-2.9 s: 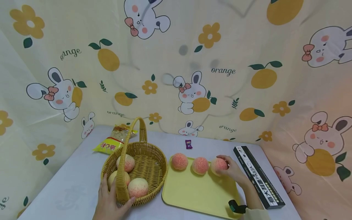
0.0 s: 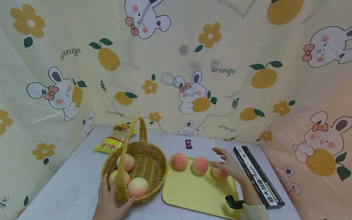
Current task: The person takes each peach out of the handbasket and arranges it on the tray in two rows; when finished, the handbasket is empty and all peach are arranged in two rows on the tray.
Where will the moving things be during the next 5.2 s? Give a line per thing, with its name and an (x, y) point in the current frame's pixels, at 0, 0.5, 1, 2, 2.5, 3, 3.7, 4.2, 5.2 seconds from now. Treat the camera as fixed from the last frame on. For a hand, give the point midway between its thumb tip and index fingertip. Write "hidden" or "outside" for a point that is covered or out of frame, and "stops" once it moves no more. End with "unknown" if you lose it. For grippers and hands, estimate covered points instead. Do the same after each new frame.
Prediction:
right hand: (215, 156) (196, 152) (180, 151) (146, 157) (133, 158) (127, 164) (127, 164) (124, 168) (129, 164)

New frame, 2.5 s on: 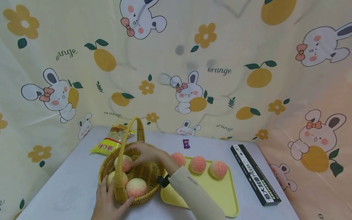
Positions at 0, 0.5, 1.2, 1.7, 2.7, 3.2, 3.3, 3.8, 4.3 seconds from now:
pink and cream peach: (123, 163) (123, 164) (123, 166) (123, 167) (127, 165) (127, 161) (128, 160) (134, 155) (150, 155)
right hand: (131, 158) (124, 164) (125, 165) (122, 169) (127, 164) (127, 161) (128, 160) (135, 153) (151, 153)

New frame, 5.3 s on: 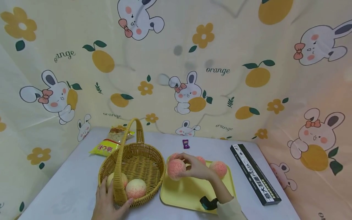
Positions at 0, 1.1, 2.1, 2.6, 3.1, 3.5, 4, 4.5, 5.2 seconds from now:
pink and cream peach: (177, 169) (180, 185) stops
right hand: (178, 166) (182, 183) (175, 172) (145, 181) (135, 192) (136, 192) stops

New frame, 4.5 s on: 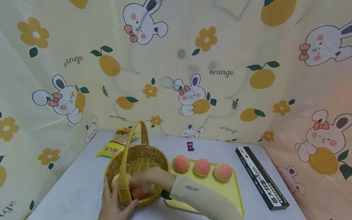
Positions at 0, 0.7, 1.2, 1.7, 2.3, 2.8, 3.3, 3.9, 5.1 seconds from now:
pink and cream peach: (139, 192) (141, 192) (140, 191) (141, 188) (152, 170) (172, 168) (188, 169) (204, 179) (206, 192)
right hand: (144, 191) (143, 192) (144, 191) (143, 190) (154, 170) (173, 168) (191, 168) (208, 176) (211, 190)

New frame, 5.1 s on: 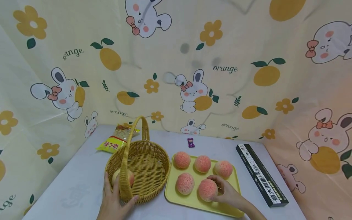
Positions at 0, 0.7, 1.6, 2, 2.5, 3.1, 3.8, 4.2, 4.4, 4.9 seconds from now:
right hand: (211, 187) (211, 185) (180, 162) (159, 163) (139, 173) (130, 184) (123, 184) (128, 178) stops

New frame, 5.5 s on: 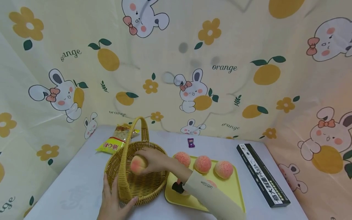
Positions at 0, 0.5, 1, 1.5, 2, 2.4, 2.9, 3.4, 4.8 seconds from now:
yellow peach with pink blush: (139, 165) (157, 157) (177, 157) (198, 164) (217, 172) (229, 181) (232, 189) (230, 194) (230, 196)
right hand: (140, 165) (158, 155) (179, 154) (201, 161) (219, 169) (232, 176) (234, 184) (232, 188) (232, 191)

